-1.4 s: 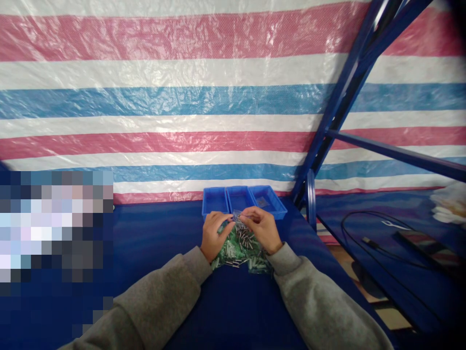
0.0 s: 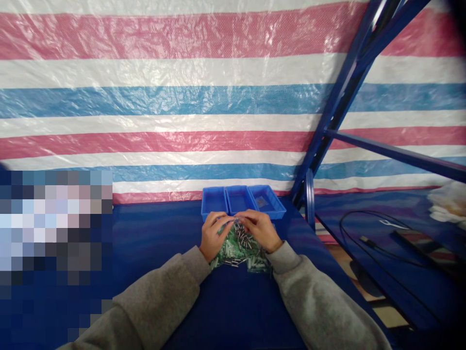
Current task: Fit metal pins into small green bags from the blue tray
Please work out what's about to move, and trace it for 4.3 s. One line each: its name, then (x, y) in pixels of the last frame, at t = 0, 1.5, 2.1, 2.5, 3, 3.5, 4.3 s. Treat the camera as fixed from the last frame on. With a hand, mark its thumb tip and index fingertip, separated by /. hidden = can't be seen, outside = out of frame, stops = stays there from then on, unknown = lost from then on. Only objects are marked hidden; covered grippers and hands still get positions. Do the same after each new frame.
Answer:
small clear plastic bag: (236, 220) (237, 221) (235, 221) (235, 221) (251, 205) (263, 204) (263, 204)
left hand: (231, 225)/(234, 220) (231, 227)/(234, 227) (233, 225)/(234, 224) (231, 224)/(233, 223) (225, 221)/(227, 218) (223, 221)/(226, 226) (220, 221)/(224, 229)
right hand: (240, 218)/(235, 218) (245, 214)/(242, 222) (240, 223)/(239, 220) (237, 225)/(236, 223) (255, 206)/(255, 212) (249, 214)/(250, 211) (230, 237)/(235, 240)

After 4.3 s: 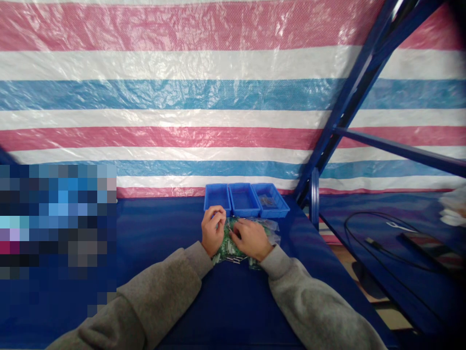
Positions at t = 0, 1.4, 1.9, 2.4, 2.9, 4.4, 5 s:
small green piece: (218, 225) (222, 224) (222, 225) (223, 225) (230, 222) (223, 226) (224, 227)
left hand: (223, 217)/(226, 225) (232, 218)/(234, 219) (232, 218)/(230, 225) (233, 220)/(233, 223) (230, 218)/(227, 228) (233, 221)/(233, 224) (234, 222)/(230, 230)
right hand: (232, 233)/(237, 236) (244, 216)/(245, 222) (238, 220)/(238, 221) (241, 215)/(246, 229) (237, 221)/(237, 222) (239, 219)/(249, 235) (239, 221)/(241, 230)

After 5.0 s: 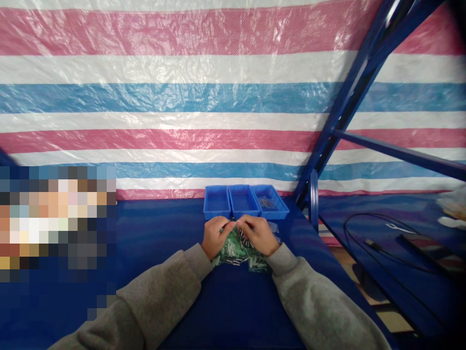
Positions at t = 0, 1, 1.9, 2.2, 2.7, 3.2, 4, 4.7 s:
small green piece: (224, 229) (234, 222) (233, 224) (233, 224) (234, 224) (234, 224) (234, 225) hidden
right hand: (239, 223)/(240, 232) (240, 222)/(247, 235) (239, 223)/(240, 231) (238, 224)/(240, 233) (240, 220)/(248, 241) (239, 223)/(245, 243) (240, 222)/(249, 240) (238, 223)/(245, 237)

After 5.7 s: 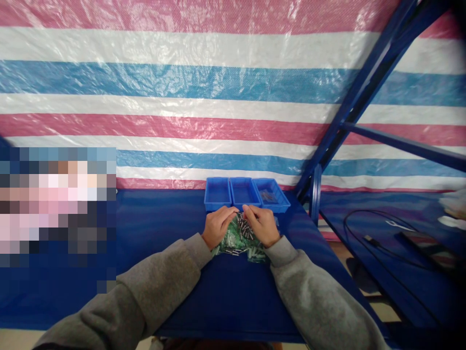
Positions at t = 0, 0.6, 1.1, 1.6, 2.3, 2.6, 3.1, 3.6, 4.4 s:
left hand: (234, 216)/(239, 213) (236, 217)/(235, 215) (237, 216)/(237, 212) (237, 216)/(235, 217) (231, 214)/(227, 225) (227, 212)/(223, 227) (229, 215)/(225, 230) (234, 218)/(237, 220) (231, 216)/(224, 231)
right hand: (245, 208)/(245, 222) (243, 214)/(236, 213) (243, 211)/(241, 216) (243, 209)/(245, 222) (241, 213)/(251, 229) (236, 217)/(241, 219) (235, 220)/(245, 233) (239, 216)/(251, 234) (238, 217)/(239, 225)

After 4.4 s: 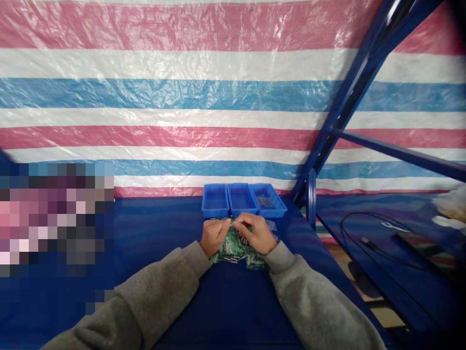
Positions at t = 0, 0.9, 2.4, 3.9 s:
left hand: (229, 223)/(222, 238) (233, 226)/(234, 224) (233, 226)/(231, 232) (229, 223)/(224, 238)
right hand: (235, 224)/(237, 231) (236, 220)/(239, 233) (239, 219)/(247, 237) (236, 224)/(238, 232)

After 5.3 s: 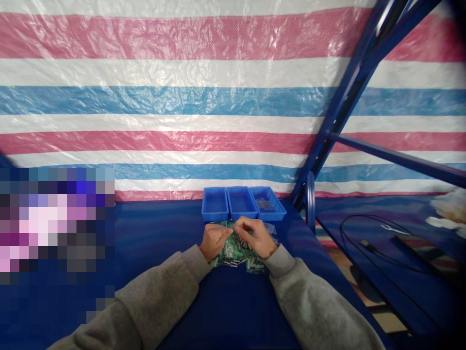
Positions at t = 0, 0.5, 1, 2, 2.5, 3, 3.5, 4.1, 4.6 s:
left hand: (230, 231)/(221, 245) (239, 237)/(230, 241) (234, 234)/(229, 243) (241, 236)/(232, 241) (237, 235)/(236, 239) (232, 233)/(234, 245) (235, 233)/(233, 239) (235, 235)/(232, 242) (233, 233)/(234, 245)
right hand: (235, 229)/(237, 234) (237, 225)/(244, 240) (238, 224)/(246, 245) (235, 227)/(240, 238) (237, 225)/(246, 239) (236, 230)/(243, 241) (238, 224)/(247, 241) (239, 222)/(248, 244) (236, 225)/(243, 240)

